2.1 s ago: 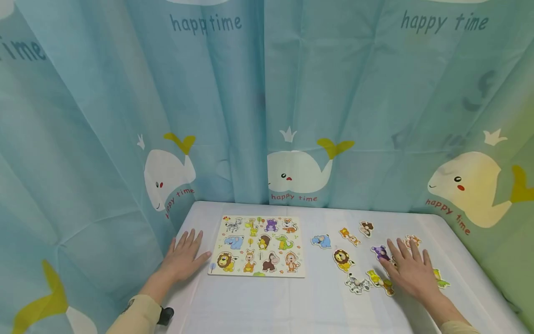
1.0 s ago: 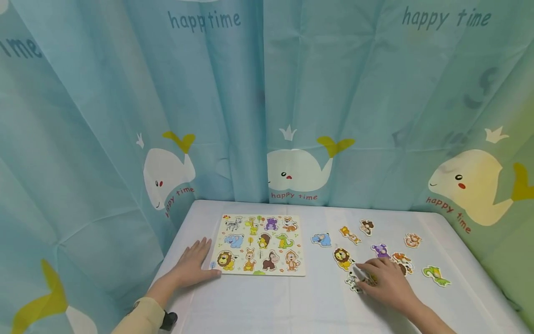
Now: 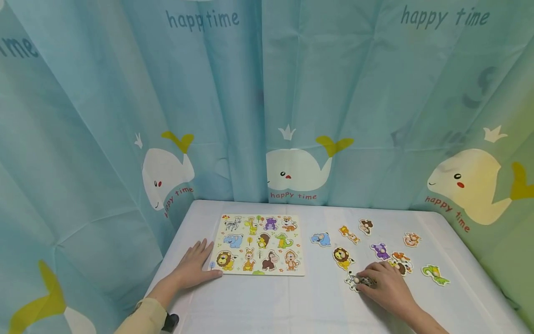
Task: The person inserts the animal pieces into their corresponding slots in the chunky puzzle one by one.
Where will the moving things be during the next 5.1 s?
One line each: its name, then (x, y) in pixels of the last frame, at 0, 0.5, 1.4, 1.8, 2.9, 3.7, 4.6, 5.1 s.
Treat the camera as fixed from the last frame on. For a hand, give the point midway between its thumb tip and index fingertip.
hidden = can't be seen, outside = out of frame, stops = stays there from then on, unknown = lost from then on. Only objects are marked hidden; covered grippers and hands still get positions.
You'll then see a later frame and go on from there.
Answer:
zebra puzzle piece: (355, 282) (354, 282) (353, 283) (353, 283) (349, 278) (314, 243) (285, 224) (269, 224)
right hand: (358, 284) (357, 285) (356, 285) (356, 286) (354, 281) (317, 243) (285, 229) (272, 225)

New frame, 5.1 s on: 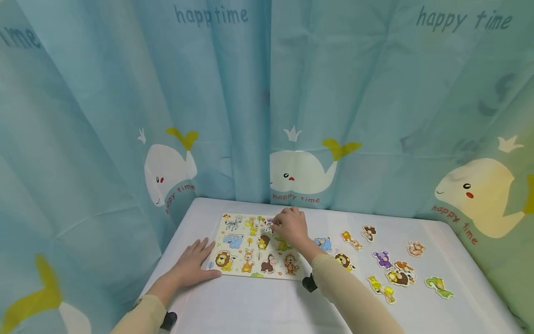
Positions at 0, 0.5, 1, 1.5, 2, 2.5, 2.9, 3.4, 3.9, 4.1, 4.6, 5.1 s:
zebra puzzle piece: (270, 225) (253, 227) (243, 227) (240, 227) (237, 226) (232, 225) stops
right hand: (273, 227) (255, 226) (246, 225) (243, 227) (240, 225) (236, 224) (235, 224) (233, 224) (232, 223) (232, 224) (232, 224) (233, 219)

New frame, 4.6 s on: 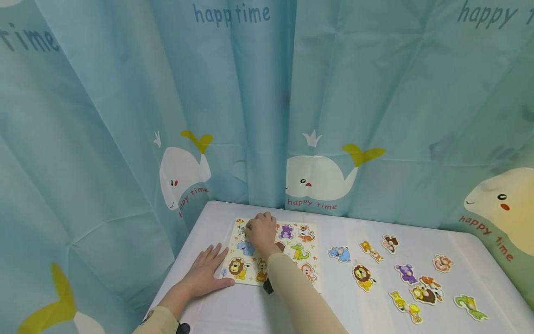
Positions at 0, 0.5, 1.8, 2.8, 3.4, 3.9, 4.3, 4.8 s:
right hand: (246, 229) (247, 224) (301, 215) (376, 234) (409, 251) (424, 271) (417, 284) (407, 298)

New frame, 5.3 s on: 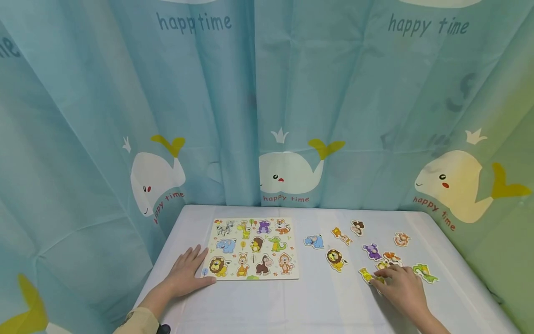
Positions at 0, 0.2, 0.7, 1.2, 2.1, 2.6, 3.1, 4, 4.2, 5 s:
yellow giraffe puzzle piece: (369, 277) (369, 278) (368, 278) (366, 279) (364, 280) (362, 280) (362, 281) (362, 280) (362, 280) (346, 250)
right hand: (374, 282) (374, 284) (374, 286) (372, 284) (369, 285) (367, 283) (367, 283) (367, 281) (367, 281) (350, 251)

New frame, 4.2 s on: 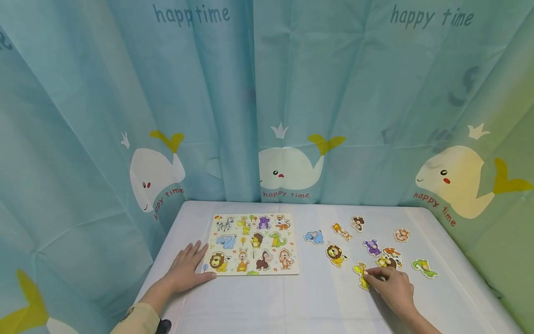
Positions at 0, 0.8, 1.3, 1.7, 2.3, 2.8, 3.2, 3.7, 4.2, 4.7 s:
yellow giraffe puzzle piece: (362, 276) (346, 246) (310, 229) (288, 222) (270, 221) (257, 222) (250, 224) (246, 226) stops
right hand: (366, 277) (351, 247) (313, 229) (292, 223) (272, 220) (261, 221) (255, 222) (250, 225) (247, 226) (245, 225)

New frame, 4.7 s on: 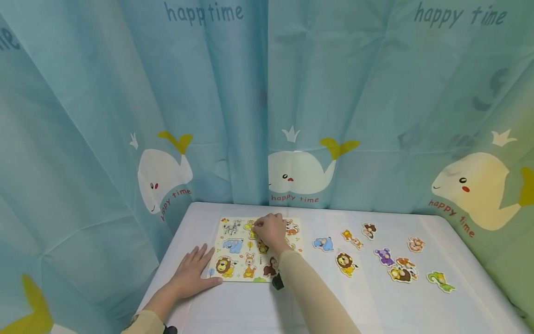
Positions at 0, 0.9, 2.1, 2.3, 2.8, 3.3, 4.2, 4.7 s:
right hand: (253, 229) (256, 224) (326, 222) (347, 227) (391, 233) (391, 257) stops

